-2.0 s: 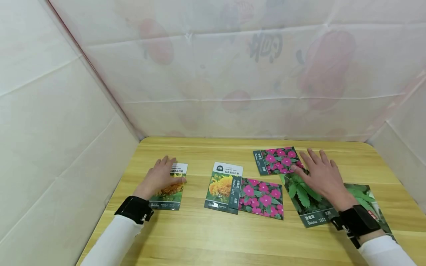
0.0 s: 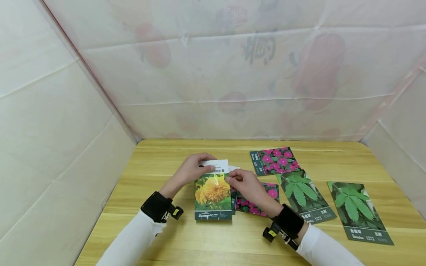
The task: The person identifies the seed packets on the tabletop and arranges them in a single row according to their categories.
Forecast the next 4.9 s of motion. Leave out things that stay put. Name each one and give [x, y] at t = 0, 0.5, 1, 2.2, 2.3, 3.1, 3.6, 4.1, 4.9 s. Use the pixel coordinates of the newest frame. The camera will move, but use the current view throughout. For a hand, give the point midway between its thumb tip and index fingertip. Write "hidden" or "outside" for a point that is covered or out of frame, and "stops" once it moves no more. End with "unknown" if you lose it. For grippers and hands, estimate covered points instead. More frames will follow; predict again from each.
yellow sunflower seed packet: [213, 190] [210, 186] [181, 188] [168, 193] stops
pink flower seed packet: [254, 199] [254, 199] [254, 199] [254, 199] [254, 199] [253, 198] [261, 198] [268, 195] [269, 195]
left hand: [211, 163] [193, 169] [167, 171] [157, 178] [157, 178] [196, 165] [213, 170] [216, 172] [211, 169]
right hand: [223, 180] [222, 179] [224, 181] [231, 182] [232, 181] [242, 196] [252, 200] [260, 198] [261, 199]

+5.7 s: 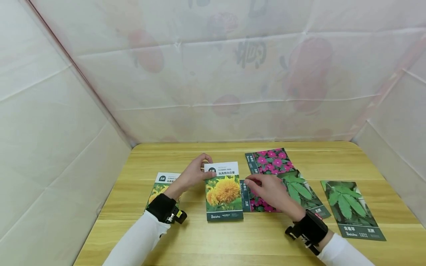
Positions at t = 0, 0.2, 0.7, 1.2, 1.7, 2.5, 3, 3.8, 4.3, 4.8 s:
yellow sunflower seed packet: [223, 191] [224, 192] [223, 190] [216, 189] [202, 194] [199, 196] [198, 197] stops
left hand: [211, 171] [213, 171] [211, 168] [199, 173] [186, 177] [198, 189] [201, 207] [207, 191] [224, 180] [226, 181]
right hand: [243, 182] [240, 178] [235, 178] [232, 178] [236, 179] [240, 176] [241, 176] [247, 178] [251, 188] [251, 189]

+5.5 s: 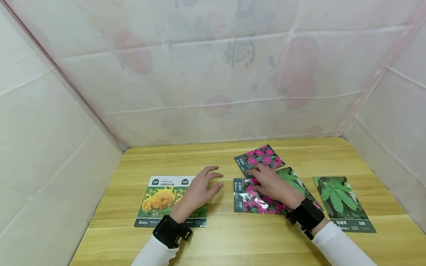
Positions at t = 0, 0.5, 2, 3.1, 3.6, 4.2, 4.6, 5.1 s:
pink flower seed packet: [260, 196] [259, 195] [250, 188] [237, 162] [236, 161] [237, 166] [230, 185] [226, 197]
left hand: [220, 182] [223, 180] [223, 181] [214, 179] [215, 181] [210, 173] [203, 170] [204, 171]
right hand: [248, 182] [250, 180] [244, 168] [260, 156] [253, 160] [254, 163] [245, 178] [237, 186]

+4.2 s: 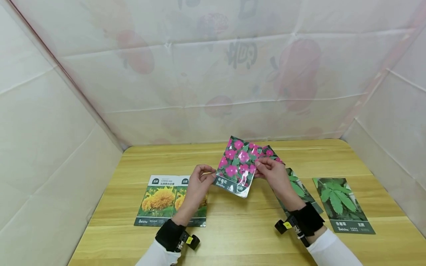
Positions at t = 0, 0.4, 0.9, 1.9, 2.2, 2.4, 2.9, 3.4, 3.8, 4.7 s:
pink flower seed packet: [237, 166] [230, 185] [226, 197] stops
green leaf seed packet: [293, 191] [293, 191] [293, 191] [293, 191] [293, 191] [291, 196] [299, 194] [312, 187] [314, 188] [311, 185]
left hand: [210, 173] [203, 169] [204, 171] [203, 171] [201, 171] stops
right hand: [254, 164] [245, 178] [237, 186] [249, 179] [270, 180] [276, 186] [283, 188] [297, 182] [291, 170] [274, 168]

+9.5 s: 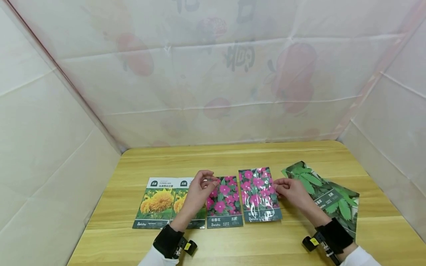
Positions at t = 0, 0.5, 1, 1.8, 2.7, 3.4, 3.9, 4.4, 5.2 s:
green leaf seed packet: [311, 187] [311, 187] [311, 187] [311, 187] [310, 186] [309, 183] [309, 184] [305, 186] [293, 194]
right hand: [273, 187] [271, 190] [270, 193] [292, 176] [311, 183] [316, 173] [317, 168] [315, 174] [304, 184]

